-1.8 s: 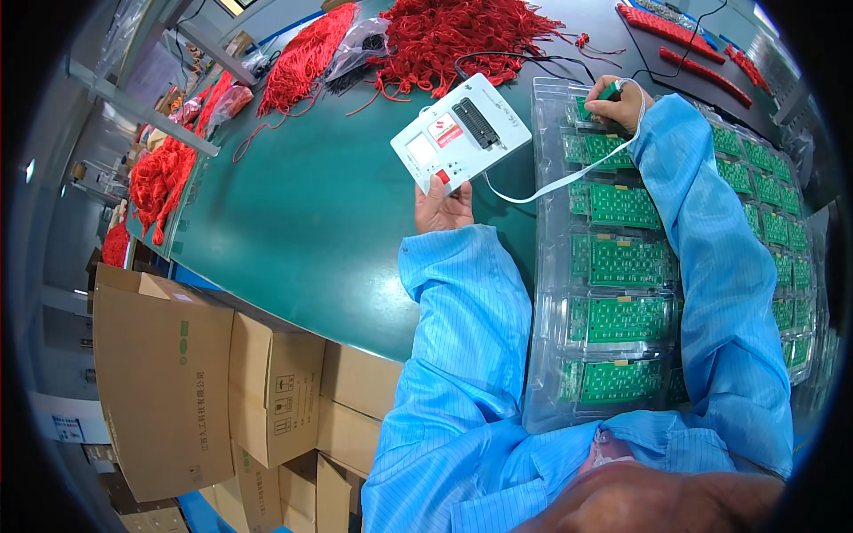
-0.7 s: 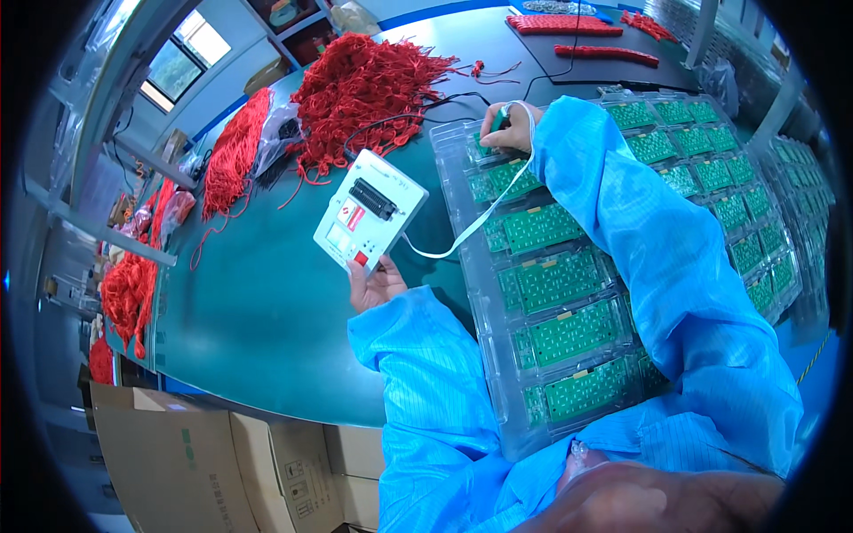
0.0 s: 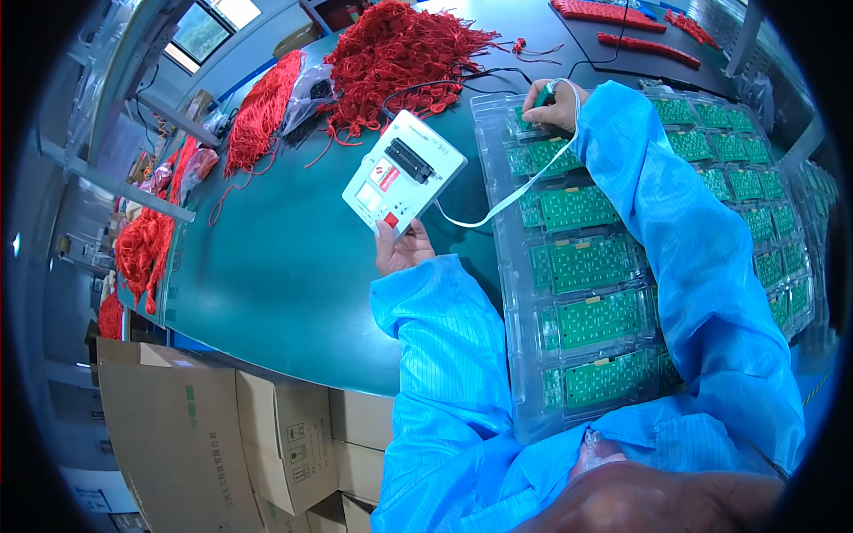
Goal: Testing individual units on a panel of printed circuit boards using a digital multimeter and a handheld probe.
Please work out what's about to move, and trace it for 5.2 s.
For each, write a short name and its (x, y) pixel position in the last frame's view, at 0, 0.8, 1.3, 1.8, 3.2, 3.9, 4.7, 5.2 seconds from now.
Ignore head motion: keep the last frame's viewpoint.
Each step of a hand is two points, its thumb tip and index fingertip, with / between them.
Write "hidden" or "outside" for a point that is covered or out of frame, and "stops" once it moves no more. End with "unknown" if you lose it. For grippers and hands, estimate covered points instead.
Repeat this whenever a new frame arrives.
green probe with white ribbon cable: (542, 97) (538, 99) (542, 105) (568, 121) (555, 94) (547, 99) (550, 105) (551, 105)
left hand: (378, 223)/(383, 212) (379, 222)/(383, 209) (382, 240)/(384, 229) (380, 221)/(379, 209) (378, 225)/(378, 211) stops
right hand: (525, 118)/(530, 113) (523, 118)/(528, 115) (530, 124)/(531, 119) (571, 129)/(560, 113) (546, 102)/(542, 94) (541, 105)/(536, 101) (539, 116)/(537, 108) (539, 116)/(537, 108)

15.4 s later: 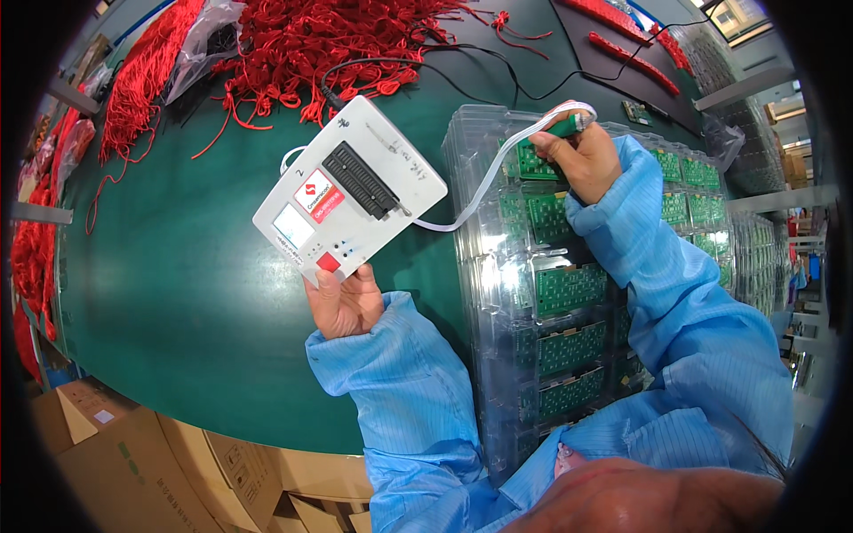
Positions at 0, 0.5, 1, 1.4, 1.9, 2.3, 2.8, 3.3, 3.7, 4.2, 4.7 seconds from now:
white handheld tester with red button: (349, 191) (341, 212) (351, 238) (364, 251) (344, 250) (348, 249) (346, 256) (352, 249) stops
green probe with white ribbon cable: (560, 129) (583, 106) (601, 106) (621, 131) (614, 339) (495, 448) (503, 423) hidden hidden hidden hidden
left hand: (319, 275)/(308, 239) (314, 271)/(303, 242) (312, 268)/(301, 237) (306, 265)/(297, 232) (285, 249)/(289, 225) (282, 244)/(288, 224) (272, 274)/(251, 258) (251, 276)/(235, 260) (250, 279)/(246, 261) (271, 313)/(257, 287) (273, 318)/(259, 292)
right hand: (538, 140)/(543, 137) (566, 116)/(570, 113) (590, 109)/(582, 113) (600, 149)/(590, 131) (596, 348)/(598, 327) (505, 445)/(491, 443) (530, 411)/(516, 409) (710, 512)/(707, 523) (727, 498)/(729, 506) (641, 292)/(646, 277) (636, 295)/(644, 281)

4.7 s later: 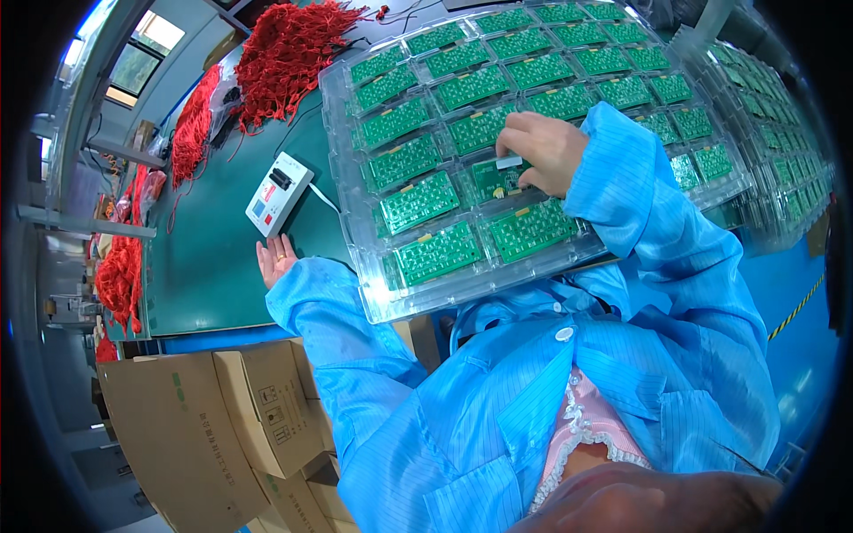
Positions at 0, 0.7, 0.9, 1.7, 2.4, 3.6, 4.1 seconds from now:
white handheld tester with red button: (279, 195) (279, 195) (279, 195) (279, 195) (285, 183) (325, 114) (335, 126)
green probe with white ribbon cable: hidden hidden hidden hidden (434, 342) (507, 139) (510, 129)
left hand: (263, 252)/(262, 242) (260, 246)/(259, 238) (259, 239)/(256, 234) (260, 215)/(255, 214) (269, 210)/(274, 204) (298, 151)/(310, 136) (308, 154)/(320, 142)
right hand: (528, 174)/(507, 150) (532, 351)/(510, 341) (483, 335)/(470, 312) (407, 345)/(399, 333) (430, 352)/(432, 345) (493, 154)/(496, 147) (496, 150)/(500, 142)

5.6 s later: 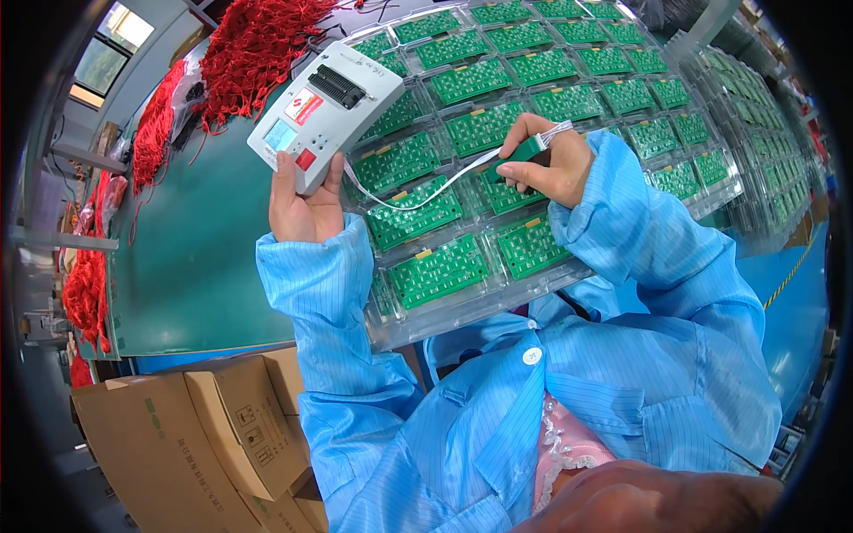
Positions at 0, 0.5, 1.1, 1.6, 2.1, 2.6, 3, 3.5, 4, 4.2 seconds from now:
green probe with white ribbon cable: (521, 155) (531, 141) (525, 152) (524, 157) (523, 158) (523, 159) (522, 156) (519, 149) (505, 147) (509, 148)
right hand: (511, 174)/(511, 159) (513, 163)/(512, 152) (515, 163)/(508, 156) (511, 169)/(509, 162) (511, 171)/(509, 164) (511, 171)/(509, 165) (510, 171)/(506, 163) (505, 167)/(499, 159) (502, 170)/(495, 165) (499, 169)/(491, 165)

